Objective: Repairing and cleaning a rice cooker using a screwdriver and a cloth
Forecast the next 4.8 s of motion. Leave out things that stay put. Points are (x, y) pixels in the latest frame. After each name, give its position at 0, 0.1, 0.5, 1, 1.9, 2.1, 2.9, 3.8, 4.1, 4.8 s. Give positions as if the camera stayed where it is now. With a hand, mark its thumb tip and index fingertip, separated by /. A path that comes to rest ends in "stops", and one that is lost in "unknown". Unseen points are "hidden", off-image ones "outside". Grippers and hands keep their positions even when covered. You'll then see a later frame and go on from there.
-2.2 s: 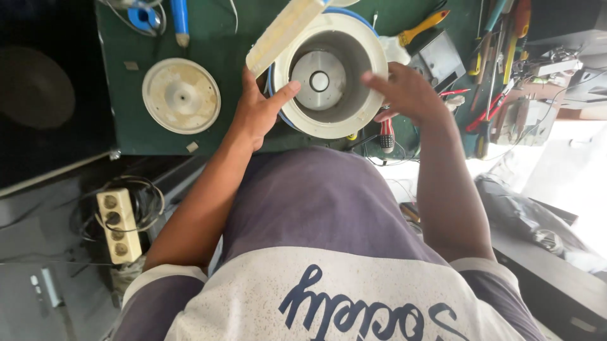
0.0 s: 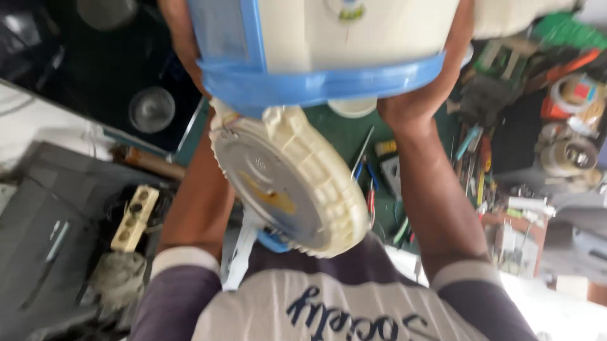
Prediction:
white and blue rice cooker with hinged lid: (322, 52) (319, 33) (309, 43) (318, 93) (321, 147) stops
white cleaning cloth: hidden hidden hidden hidden (388, 182) (388, 183) (310, 181) (338, 211) (331, 213) (332, 78)
right hand: (439, 49)/outside (409, 43)/outside (357, 66)/(426, 14) (341, 99)/(368, 71) (391, 193)/(388, 195) (398, 192)/(393, 200) (324, 189)/(327, 182) (353, 203)/(357, 190) (333, 219)/(336, 204) (344, 86)/(351, 82)

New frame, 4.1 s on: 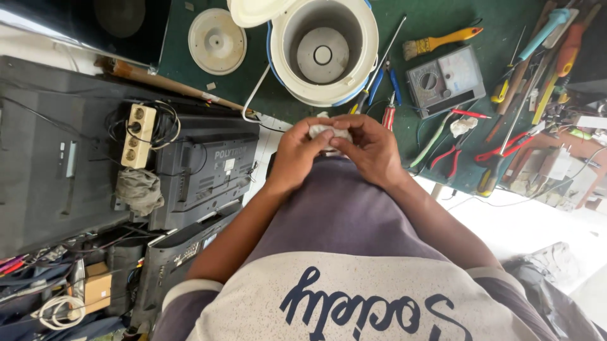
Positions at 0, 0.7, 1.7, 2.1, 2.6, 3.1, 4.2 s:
white cleaning cloth: (329, 134) outside outside outside outside outside outside
left hand: (330, 131)/(331, 119) outside outside outside outside outside outside
right hand: (330, 143)/(335, 124) outside outside outside outside outside outside

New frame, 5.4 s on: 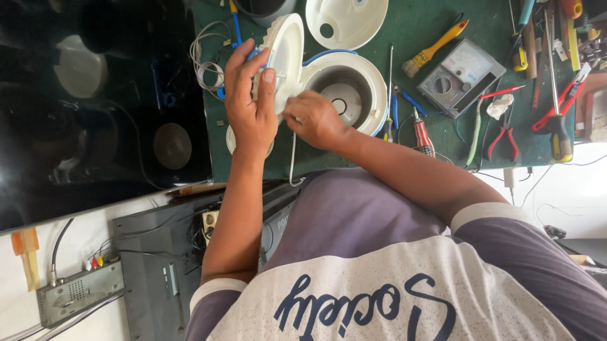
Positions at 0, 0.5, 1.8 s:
white cleaning cloth: (287, 117) (292, 62) (298, 54)
right hand: (289, 115)/(287, 119) (293, 69)/(290, 57) (321, 55)/(315, 49)

